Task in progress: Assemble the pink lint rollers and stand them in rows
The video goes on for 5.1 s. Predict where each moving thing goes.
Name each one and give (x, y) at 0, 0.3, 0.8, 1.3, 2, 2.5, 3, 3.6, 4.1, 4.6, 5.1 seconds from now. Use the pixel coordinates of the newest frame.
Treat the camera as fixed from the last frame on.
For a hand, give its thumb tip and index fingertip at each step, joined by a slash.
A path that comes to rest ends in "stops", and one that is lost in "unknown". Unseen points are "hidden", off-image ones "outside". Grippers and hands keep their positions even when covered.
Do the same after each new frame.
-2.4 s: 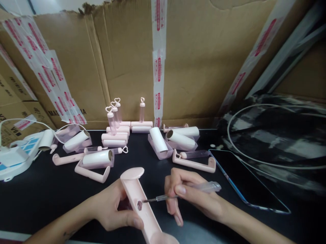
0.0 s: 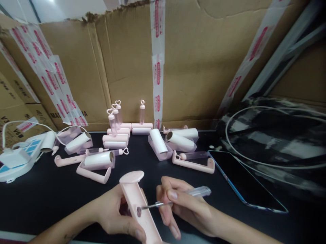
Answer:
clear-handled metal tool: (177, 199) (176, 199) (189, 204) (186, 203) (182, 206) (190, 190) (213, 205) (209, 210) (176, 219) (169, 220) (164, 206)
pink roller frame: (142, 211) (141, 212) (141, 211) (141, 214) (142, 220) (142, 207) (147, 203) (152, 208) (152, 206) (148, 197) (148, 192)
left hand: outside/(138, 216) outside/(139, 218) outside/(142, 215) outside/(141, 221) outside/(141, 229) (147, 243)/(142, 209) (146, 209)/(149, 185) (151, 219)/(152, 213) (153, 220)/(157, 214) (148, 205)/(148, 185) (146, 197)/(147, 181)
right hand: (169, 187)/(170, 201) (166, 189)/(169, 203) (174, 199)/(176, 206) (170, 193)/(173, 207) (169, 188)/(171, 213) (186, 171)/(180, 191) (195, 192)/(191, 214) (186, 196)/(189, 228) (193, 242)/(180, 242) (176, 237)/(164, 234) (167, 222)/(175, 236)

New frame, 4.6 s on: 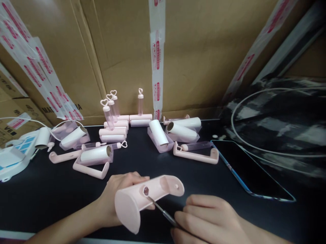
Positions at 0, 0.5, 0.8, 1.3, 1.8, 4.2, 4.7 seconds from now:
clear-handled metal tool: (171, 219) (165, 203) (168, 211) (170, 213) (168, 212) (163, 214) (163, 218)
left hand: (148, 201)/(147, 181) (146, 192)/(147, 176) (149, 194)/(147, 175) (147, 197)/(149, 179) (145, 196)/(148, 177) unknown
right hand: (179, 238)/(165, 233) (168, 224)/(178, 236) (178, 237)/outside (176, 232)/(187, 243) (167, 227)/(180, 240) (162, 241)/(175, 239) (157, 241)/(171, 239)

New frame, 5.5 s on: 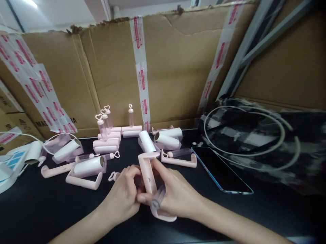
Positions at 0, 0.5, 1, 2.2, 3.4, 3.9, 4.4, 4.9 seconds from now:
clear-handled metal tool: (158, 197) (157, 221) hidden (158, 173) (142, 168) hidden hidden hidden
pink roller frame: (149, 182) (147, 199) hidden (160, 166) (148, 150) hidden hidden hidden
clear purple handle with heart loop: (125, 179) (124, 195) (116, 194) (141, 196) (133, 157) stops
pink roller frame: (84, 182) (84, 182) (50, 185) hidden hidden (36, 181) (27, 189) (27, 189)
white roll in clear cover: (90, 167) (90, 167) (90, 167) (90, 167) (90, 167) (90, 167) (94, 164) (90, 154)
pink roller frame: (106, 143) (106, 143) (106, 143) (106, 143) (106, 143) (106, 142) (108, 140) (115, 138)
clear purple handle with heart loop: (102, 129) (102, 129) (102, 129) (102, 129) (102, 129) (102, 129) (101, 126) (115, 117)
white lint roll: (106, 149) (106, 149) (106, 149) (106, 149) (106, 149) (106, 148) (108, 146) (114, 147)
clear purple roller cover: (106, 151) (106, 151) (106, 151) (106, 151) (106, 151) (106, 150) (107, 149) (113, 151)
left hand: (137, 184)/(143, 173) (140, 194)/(139, 202) (119, 195)/(116, 203) (140, 198)/(148, 188) unknown
right hand: (143, 197)/(147, 175) (147, 212)/(145, 190) unknown

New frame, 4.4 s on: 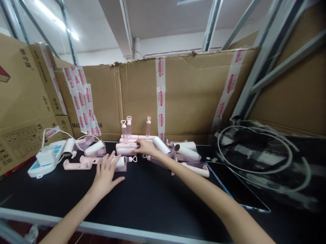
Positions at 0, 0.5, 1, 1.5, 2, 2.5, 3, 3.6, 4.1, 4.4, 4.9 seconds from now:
clear-handled metal tool: hidden hidden (158, 172) (184, 204) (204, 172) (177, 181) (168, 203) (191, 200) (216, 198) (207, 188) (182, 175)
white roll in clear cover: (117, 163) (114, 155) stops
pink roller frame: (127, 146) (137, 143) (154, 175) (160, 171) (146, 191) (149, 197) (145, 204) (178, 187) (198, 180) (185, 191) (185, 191)
clear purple handle with heart loop: (124, 133) (141, 126) (157, 160) (195, 202) (162, 211) (172, 212) (160, 215) (212, 198) (234, 206) (226, 204) (226, 204)
white lint roll: (127, 151) (135, 151) (155, 183) (154, 162) (138, 185) (139, 194) (136, 201) (166, 183) (151, 164) (145, 156) (138, 166)
clear purple roller cover: (127, 153) (135, 153) (157, 185) (156, 176) (154, 166) stops
left hand: (120, 173)/(118, 156) (118, 161)/(116, 145) (151, 189)/(146, 163) (135, 161)/(139, 151) (146, 177)/(147, 171) (149, 186)/(148, 176) (143, 174)/(145, 180) (169, 157)/(169, 161) unknown
right hand: (135, 148)/(136, 145) (144, 151)/(146, 143) (154, 174)/(155, 163) (165, 181)/(161, 170) (185, 162)/(178, 161) (164, 179)/(154, 181) (159, 189)/(149, 186) (178, 177)/(176, 161) (202, 173)/(197, 161) (193, 173)/(185, 166) (166, 165)/(162, 173)

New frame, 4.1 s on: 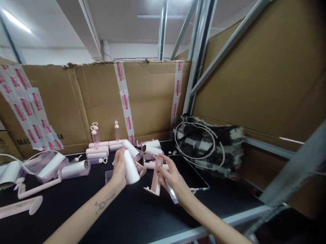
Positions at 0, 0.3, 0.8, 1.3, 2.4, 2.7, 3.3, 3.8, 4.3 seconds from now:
clear-handled metal tool: (170, 189) (163, 182) (139, 178) (139, 182) (144, 172) (144, 171) (144, 169) (163, 170) (172, 178)
pink roller frame: (156, 176) (146, 191) (146, 191) (146, 191) (146, 191) (146, 191) (146, 191) (146, 191) (149, 174)
clear purple handle with heart loop: (186, 189) (181, 189) (181, 189) (181, 189) (181, 189) (181, 189) (181, 189) (177, 188) (183, 188)
white lint roll: (114, 171) (108, 163) (102, 177) (102, 179) (107, 165) (108, 166) (107, 167) (119, 173) (109, 166)
clear purple roller cover: (111, 178) (111, 178) (111, 178) (111, 178) (111, 178) (111, 178) (111, 178) (119, 178) (109, 169)
right hand: (159, 169)/(156, 158) (152, 171)/(147, 165) (125, 171)/(122, 180) (127, 175)/(123, 183) (132, 163)/(127, 169) (132, 163)/(128, 169) (132, 162)/(129, 170) (155, 177)/(159, 172) (163, 181)/(164, 181)

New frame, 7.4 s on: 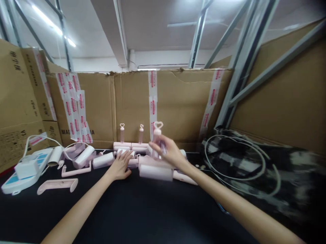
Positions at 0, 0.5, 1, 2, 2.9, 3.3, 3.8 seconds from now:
clear-handled metal tool: (163, 148) (178, 178) (177, 195) (152, 195) (220, 192) (210, 202) (188, 208)
pink roller frame with heart handle: (155, 162) (162, 183) (142, 198) (143, 201) (203, 178) (186, 186) (186, 186)
white lint roll: (155, 172) (162, 194) (131, 192) (134, 202) (132, 173) (141, 176) (136, 183)
clear purple roller cover: (155, 176) (163, 197) (161, 184) stops
left hand: (131, 169)/(135, 156) (151, 198)/(147, 181) (132, 165)/(143, 166) (144, 177)/(144, 184) (129, 151)/(136, 156) (149, 176)/(146, 169) (153, 183)/(150, 173)
right hand: (150, 142)/(154, 144) (166, 162)/(168, 165) (162, 211)/(160, 205) (155, 203)/(157, 213) (198, 177)/(199, 186) (189, 187)/(190, 197) (171, 195)/(173, 207)

